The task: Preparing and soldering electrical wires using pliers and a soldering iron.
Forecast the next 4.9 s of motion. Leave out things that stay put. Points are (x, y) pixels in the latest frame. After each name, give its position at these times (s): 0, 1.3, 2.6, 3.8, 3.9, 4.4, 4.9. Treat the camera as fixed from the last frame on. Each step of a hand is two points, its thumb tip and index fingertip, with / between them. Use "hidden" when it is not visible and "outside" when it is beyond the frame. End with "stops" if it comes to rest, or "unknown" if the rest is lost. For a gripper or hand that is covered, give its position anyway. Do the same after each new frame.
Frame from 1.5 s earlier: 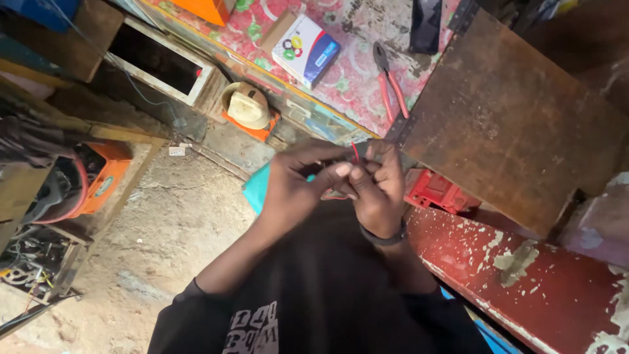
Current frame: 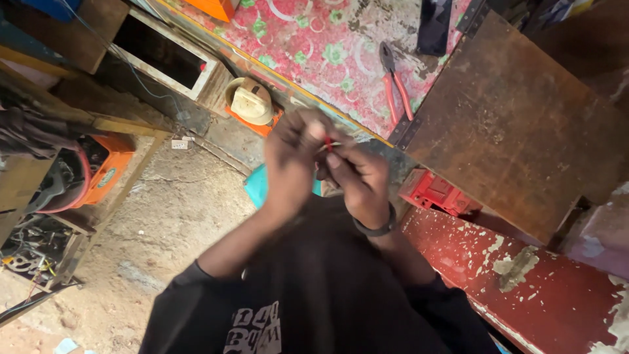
pliers with red handles: (392, 79) (392, 79) (392, 79) (395, 103) (396, 106) (386, 101) (383, 90)
thin red wire: (328, 144) (213, 268) (326, 153) (344, 89) (346, 84) (340, 83) (333, 77)
left hand: (321, 125)/(326, 129) (166, 186)/(148, 168) (325, 161)/(330, 150) (329, 95)/(341, 105) (331, 91)/(342, 102) (327, 92)/(339, 100) (319, 85)/(331, 95)
right hand: (332, 156)/(326, 153) (455, 221)/(448, 218) (334, 153)/(334, 150) (416, 124)/(379, 114) (428, 127)/(391, 122) (411, 120)/(379, 104) (407, 119)/(376, 80)

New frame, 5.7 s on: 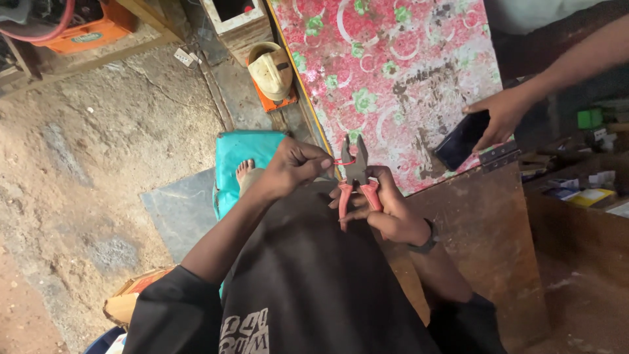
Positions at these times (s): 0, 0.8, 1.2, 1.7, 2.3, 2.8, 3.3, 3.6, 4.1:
pliers with red handles: (356, 181) (348, 185) (344, 190) (334, 182) (319, 174) (283, 157) (208, 93) (164, 10) outside
thin red wire: (341, 162) (333, 166) (328, 162) (313, 157) (178, 197) (82, 169) outside outside outside
left hand: (329, 162)/(328, 174) (316, 165)/(320, 179) (313, 160)/(318, 174) (296, 155)/(292, 169) (178, 221)/(174, 225) outside unknown
right hand: (369, 216)/(357, 173) (363, 223)/(347, 182) (332, 209)/(330, 210) (322, 202)/(323, 204) (320, 186)/(323, 176) (274, 166)/(279, 166) (163, 101)/(174, 87) (97, 8)/outside outside

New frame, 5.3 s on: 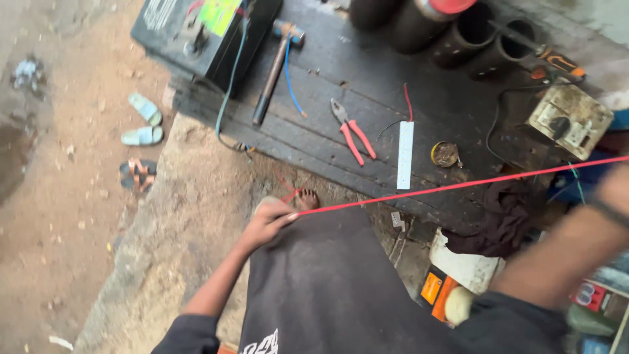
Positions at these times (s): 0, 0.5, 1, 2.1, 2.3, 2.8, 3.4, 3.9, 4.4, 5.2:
thin red wire: (432, 190) (463, 105) (362, 86) (371, 141) (360, 189) (347, 135) (367, 168) (351, 188) (370, 205) (358, 195)
thin red wire: (344, 206) (374, 64) (285, 27) outside outside (307, 59) stops
left hand: (293, 215)/(292, 215) (331, 97)/(337, 96) (341, 123)/(349, 98) unknown
right hand: (610, 162)/(596, 155) (623, 250)/(590, 248) (356, 133)/(353, 130) (459, 233)/(464, 229) (440, 245)/(449, 242) (395, 271)/(400, 271) (371, 267)/(372, 259) (398, 309)/(405, 310) (383, 307)/(397, 294) (386, 284)/(385, 283)

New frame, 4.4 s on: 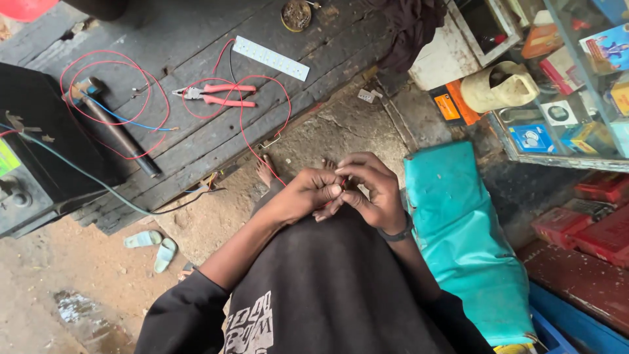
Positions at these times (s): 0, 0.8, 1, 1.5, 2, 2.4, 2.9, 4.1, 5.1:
thin red wire: (246, 140) (238, 142) (242, 133) (236, 129) (236, 126) (238, 123) (235, 123) (240, 125) (264, 150)
left hand: (339, 187)/(338, 202) (334, 184)/(335, 181) (329, 180)/(329, 183) (313, 174)/(317, 165) (308, 162)/(310, 155) (309, 159)/(310, 162) (313, 155)/(317, 158) (324, 173)/(324, 168) (321, 193)/(322, 208)
right hand: (342, 192)/(343, 170) (336, 172)/(338, 171) (332, 171)/(334, 171) (329, 164)/(328, 164) (321, 164)/(316, 161) (319, 164)/(319, 160) (321, 155)/(320, 149) (354, 151)/(347, 151) (370, 156)/(372, 150)

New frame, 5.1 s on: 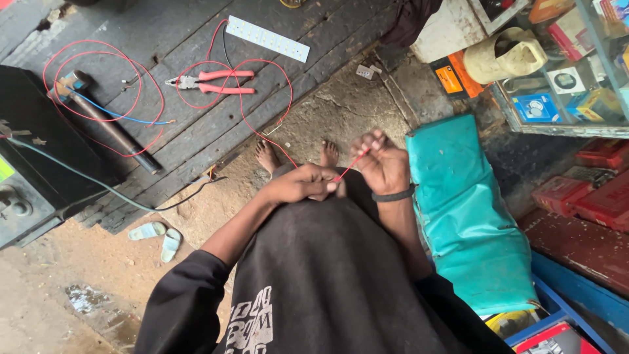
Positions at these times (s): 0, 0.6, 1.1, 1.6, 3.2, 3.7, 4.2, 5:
pliers with red handles: (206, 83) (206, 83) (206, 83) (206, 83) (198, 96) (202, 96) stops
thin red wire: (270, 141) (317, 175) (377, 191) (374, 169) (173, 139) (138, 73) outside (186, 64)
left hand: (333, 183)/(333, 198) (298, 184)/(303, 188) (192, 220)/(203, 209) (226, 260)/(231, 253) (168, 155)/(172, 141) unknown
right hand: (381, 141)/(382, 135) (439, 127)/(445, 113) unknown

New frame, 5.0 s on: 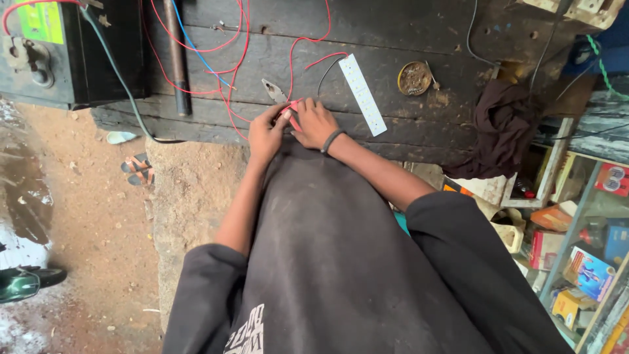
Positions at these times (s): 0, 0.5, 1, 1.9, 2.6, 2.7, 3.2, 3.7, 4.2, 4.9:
pliers with red handles: (289, 106) (324, 126) (341, 127) (321, 123) (317, 127) (317, 127) (314, 130) (315, 135) (324, 141) hidden
thin red wire: (292, 69) (294, 99) (295, 91) (288, 89) (286, 93) (286, 93) (287, 87) (289, 87) (257, 121) (298, 91)
left hand: (288, 115)/(286, 109) (289, 114)/(286, 111) (290, 105)/(296, 102) (304, 115)/(303, 108) (296, 124)/(298, 115) (296, 124)/(297, 116) (291, 125)/(296, 117) (293, 126)/(297, 127) (268, 146)/(290, 114) (337, 109)/(330, 74)
right hand: (296, 134)/(301, 107) (331, 141)/(319, 132) (356, 159)/(337, 127) (340, 155)/(327, 113) (338, 158)/(323, 117) (338, 159)/(323, 118) (338, 160)/(322, 120) (317, 154)/(317, 123) (312, 145)/(310, 126) (327, 129)/(334, 120)

